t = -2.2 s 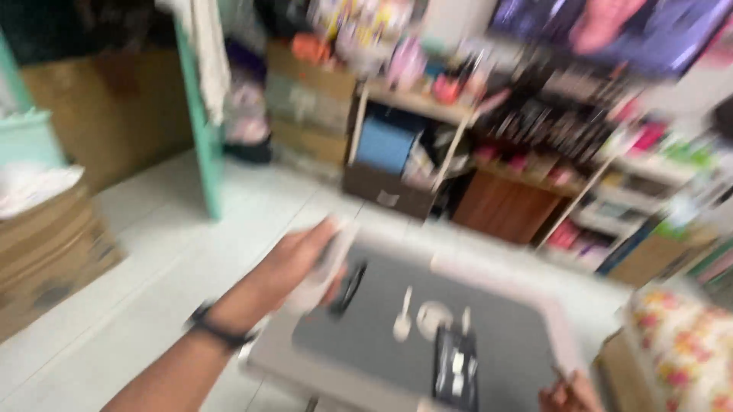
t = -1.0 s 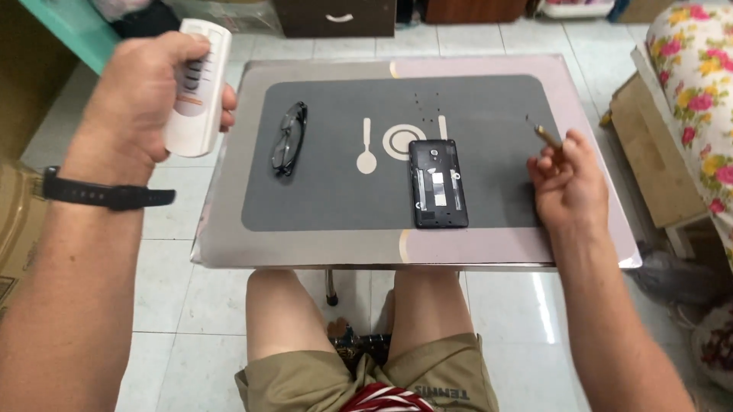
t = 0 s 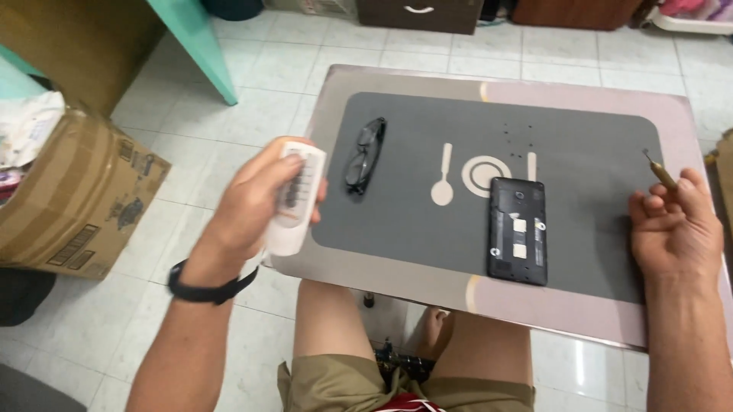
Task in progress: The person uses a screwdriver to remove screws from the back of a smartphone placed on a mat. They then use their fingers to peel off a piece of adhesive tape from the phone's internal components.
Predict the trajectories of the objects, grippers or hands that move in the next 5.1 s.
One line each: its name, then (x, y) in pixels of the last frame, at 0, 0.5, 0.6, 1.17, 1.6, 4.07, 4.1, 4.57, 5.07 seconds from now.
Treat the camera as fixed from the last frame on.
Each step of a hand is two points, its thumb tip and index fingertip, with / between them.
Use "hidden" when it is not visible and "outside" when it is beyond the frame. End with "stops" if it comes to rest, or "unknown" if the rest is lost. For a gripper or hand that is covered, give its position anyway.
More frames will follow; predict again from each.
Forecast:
white remote control: (294, 199) (279, 165) (276, 160) (267, 170) (280, 184) (174, 254) (200, 280) hidden hidden
gold precision screwdriver: (662, 174) (660, 175) (657, 177) (616, 188) (624, 183) (621, 179) (620, 181) (617, 228) (598, 232)
tiny black screw: (645, 151) (641, 151) (637, 153) (572, 176) (583, 170) (585, 164) (585, 166) (585, 216) (556, 217)
left hand: (298, 160)/(319, 162) (293, 124)/(304, 136) (290, 113)/(301, 117) (273, 133)/(286, 136) (282, 147)/(300, 140) (177, 265)/(161, 261) (201, 283)/(179, 271) unknown
right hand: (674, 182)/(689, 175) (676, 182)/(689, 175) (679, 182)/(686, 174) (638, 184)/(650, 172) (645, 181)/(659, 170) (643, 181)/(655, 170) (643, 181)/(654, 170) (630, 224)/(643, 208) (626, 226)/(634, 215)

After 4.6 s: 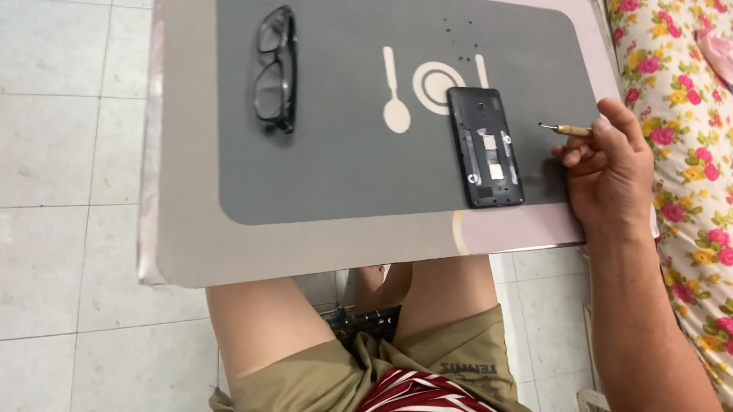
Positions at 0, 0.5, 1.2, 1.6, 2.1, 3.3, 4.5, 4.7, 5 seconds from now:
gold precision screwdriver: (576, 130) (563, 137) (535, 105) (549, 96) (646, 139) (652, 212) (593, 150) (587, 144) (593, 151)
small table with gray and pink mat top: (418, 103) (418, 103) (418, 103) (418, 103) (418, 103) (439, 134) (431, 174) stops
tiny black screw: (541, 124) (532, 128) (520, 97) (584, 75) hidden (562, 188) stops
right hand: (591, 123)/(599, 104) (591, 126)/(595, 113) (560, 95)/(565, 74) (571, 86)/(573, 68) (674, 140)/(676, 130) (682, 211)/(679, 195) (616, 133)/(617, 109) (605, 130)/(601, 110) (609, 134)/(600, 111)

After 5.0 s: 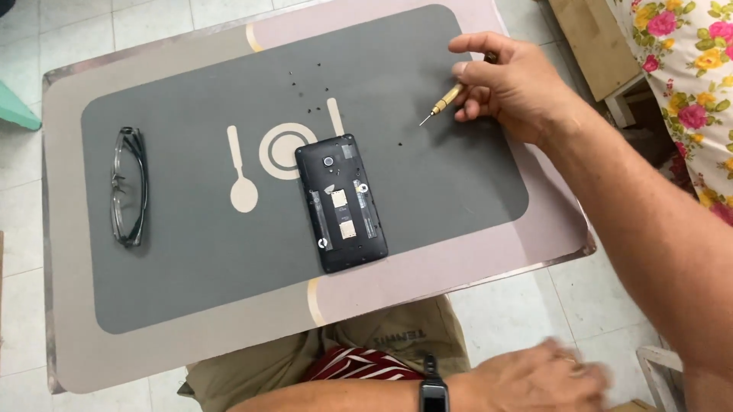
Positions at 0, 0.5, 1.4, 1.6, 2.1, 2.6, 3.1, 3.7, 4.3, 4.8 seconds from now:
gold precision screwdriver: (452, 95) (444, 108) (433, 125) (427, 170) (393, 245) (390, 248) (390, 249) (380, 259) hidden hidden
tiny black screw: (400, 144) (400, 144) (389, 148) (381, 192) (337, 263) (337, 265) (336, 263) (327, 268) hidden hidden
left hand: outside/(583, 409) (302, 290)/(313, 290) (267, 269)/(272, 277) (264, 271)/(269, 282) (262, 274)/(265, 292) (262, 275)/(267, 292) (266, 274)/(270, 290) (269, 276)/(272, 289) (268, 279)/(273, 284) (302, 275)/(304, 255)
right hand: (453, 74)/(450, 51) (452, 82)/(449, 55) (441, 103)/(444, 82) (437, 147)/(438, 125) (409, 224)/(412, 205) (404, 225)/(410, 208) (405, 227)/(409, 211) (401, 244)/(401, 228) (318, 271)/(282, 253) (322, 280)/(274, 269)

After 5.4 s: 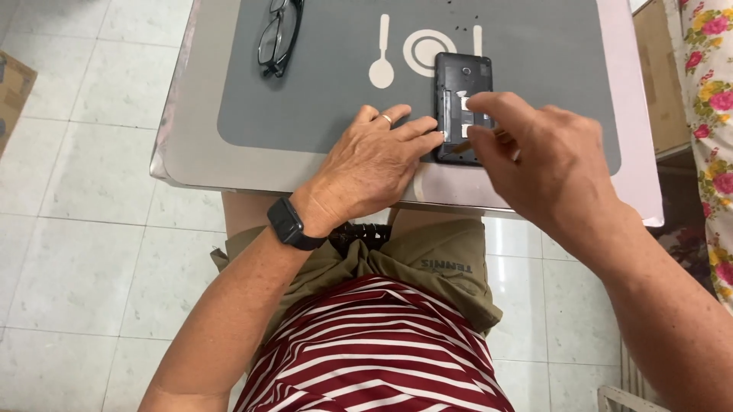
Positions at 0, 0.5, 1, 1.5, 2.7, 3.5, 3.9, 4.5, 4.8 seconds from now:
gold precision screwdriver: (462, 145) (469, 141) (477, 137) (484, 133) hidden hidden hidden hidden hidden
left hand: (413, 150)/(439, 139) (416, 152)/(437, 141) (420, 207)/(441, 206) (360, 133)/(390, 114) (406, 143)/(439, 134) (415, 153)/(433, 129) (441, 181)/(442, 106) (432, 189)/(443, 131) (432, 115)/(389, 103)
right hand: (480, 129)/(470, 111) (475, 126)/(450, 101) (461, 114)/(454, 92) (471, 136)/(455, 102) (474, 122)/(447, 109) (466, 124)/(450, 113) (462, 130)/(450, 114) (475, 139)/(461, 121) (480, 133)/(449, 118)

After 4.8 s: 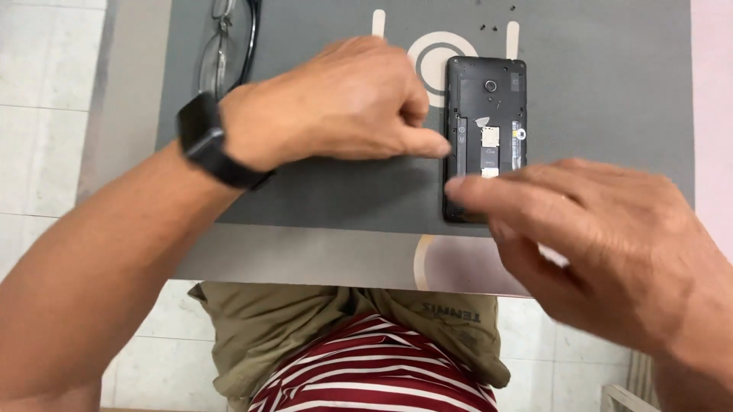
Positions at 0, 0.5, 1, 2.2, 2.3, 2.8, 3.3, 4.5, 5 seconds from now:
gold precision screwdriver: hidden hidden (473, 221) (492, 225) (483, 225) (479, 231) (502, 224) (484, 228) (467, 228)
left hand: (441, 151)/(380, 137) (470, 173)/(392, 137) (481, 170)/(410, 142) (492, 160)/(421, 131) (493, 158)/(423, 131) (495, 153)/(421, 131) (496, 149)/(423, 132) (489, 154)/(427, 132) (490, 155)/(425, 128)
right hand: (509, 207)/(464, 192) (484, 234)/(449, 212) (492, 215)/(484, 202) (503, 203)/(497, 197) (512, 211)/(486, 192) (499, 219)/(487, 202) (495, 198)/(477, 189) (516, 203)/(487, 191) (487, 208)/(468, 191)

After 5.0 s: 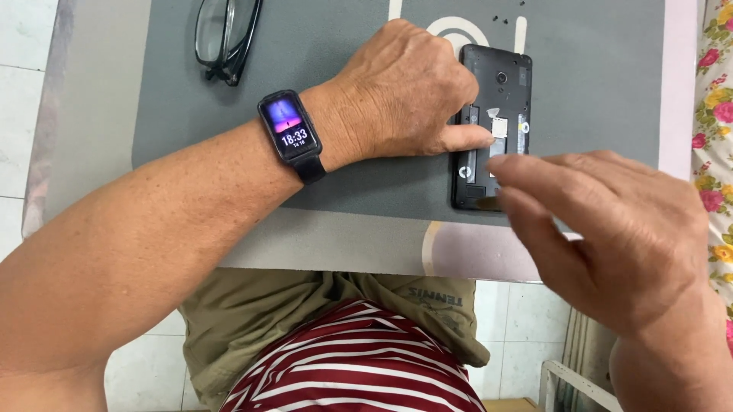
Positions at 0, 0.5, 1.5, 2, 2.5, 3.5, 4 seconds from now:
gold precision screwdriver: (490, 203) (498, 206) (495, 203) (495, 204) (506, 204) hidden hidden
right hand: (509, 184)/(496, 165) (513, 199)/(497, 182) (532, 178)/(498, 173) (526, 172)/(508, 176) (546, 192)/(507, 171) unknown

